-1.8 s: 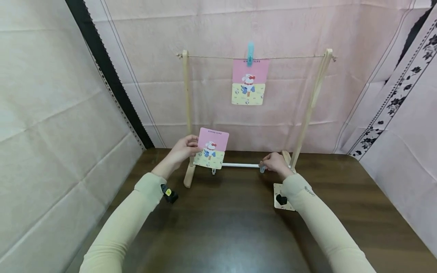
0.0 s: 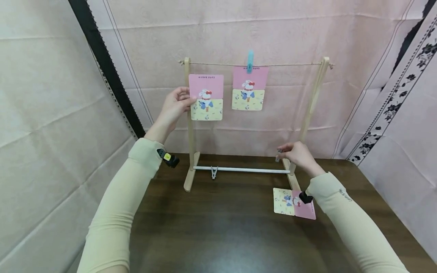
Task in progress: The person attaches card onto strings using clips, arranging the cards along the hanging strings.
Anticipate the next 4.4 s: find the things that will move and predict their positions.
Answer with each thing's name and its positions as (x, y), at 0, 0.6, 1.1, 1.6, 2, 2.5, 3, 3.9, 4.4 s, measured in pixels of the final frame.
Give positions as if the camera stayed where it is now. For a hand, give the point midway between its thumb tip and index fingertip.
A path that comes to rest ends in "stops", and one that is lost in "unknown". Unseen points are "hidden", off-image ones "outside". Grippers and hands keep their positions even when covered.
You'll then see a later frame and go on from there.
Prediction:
pink and yellow card: (206, 97) (209, 92) stops
gray clothespin: (279, 156) (280, 146) (281, 136) (287, 114) (286, 98) (283, 70) (266, 53) (228, 54) (221, 54)
left hand: (193, 94) (196, 90) (197, 88) stops
right hand: (275, 152) (276, 144) (280, 132) (286, 112) (287, 94) (285, 65) (266, 46) (228, 46) (219, 47)

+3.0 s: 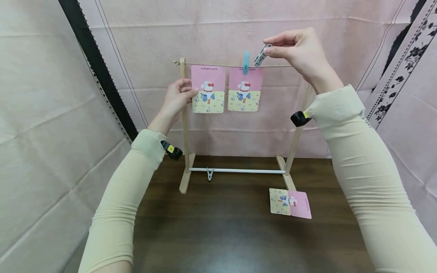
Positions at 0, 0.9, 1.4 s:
gray clothespin: (262, 55) (224, 54) (217, 55)
right hand: (263, 47) (224, 47) (216, 47)

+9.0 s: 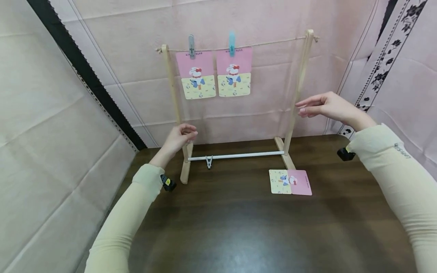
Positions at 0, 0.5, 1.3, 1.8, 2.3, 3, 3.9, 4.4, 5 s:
pink and yellow card: (290, 182) (290, 182) (290, 182) (290, 182) (290, 182) (290, 181) (292, 180) (291, 166) (291, 151)
gray clothespin: (209, 162) (209, 162) (209, 162) (209, 162) (210, 162) (210, 162) (206, 156) (203, 143) (201, 133)
left hand: (195, 130) (201, 140) (206, 149) (212, 151) (213, 156) (212, 156) (207, 151) (202, 141) (198, 131)
right hand: (297, 108) (299, 133) (292, 159) (290, 169) (288, 171) (285, 174) (291, 171) (293, 162) (295, 148)

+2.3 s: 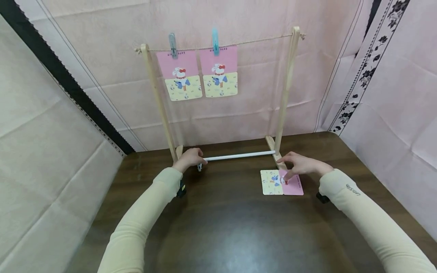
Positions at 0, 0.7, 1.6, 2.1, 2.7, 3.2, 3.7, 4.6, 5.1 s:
pink and yellow card: (281, 182) (282, 182) (283, 181) (282, 167) (281, 152) (279, 140) (279, 130) (273, 96) (272, 86)
gray clothespin: (200, 165) (200, 165) (195, 160) (191, 146) (188, 136) (192, 132) (195, 125) (202, 103) (207, 89)
left hand: (203, 158) (202, 159) (196, 154) (190, 144) (186, 134) (191, 129) (195, 120) (201, 100) (206, 83)
right hand: (279, 171) (276, 174) (282, 172) (284, 162) (285, 148) (285, 137) (288, 124) (282, 94) (281, 84)

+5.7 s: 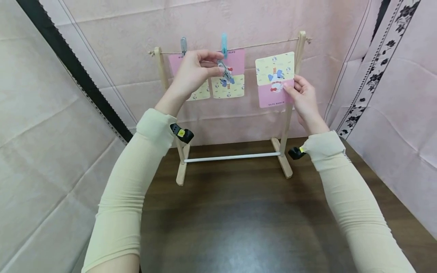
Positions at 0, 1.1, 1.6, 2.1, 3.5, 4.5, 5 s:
pink and yellow card: (276, 80) (272, 76) (271, 74) stops
gray clothespin: (226, 73) (250, 39) (254, 37) (260, 35) (270, 41) stops
left hand: (222, 64) (248, 27) (252, 25) (257, 21) (271, 26) stops
right hand: (283, 80) (280, 76) (279, 75) stops

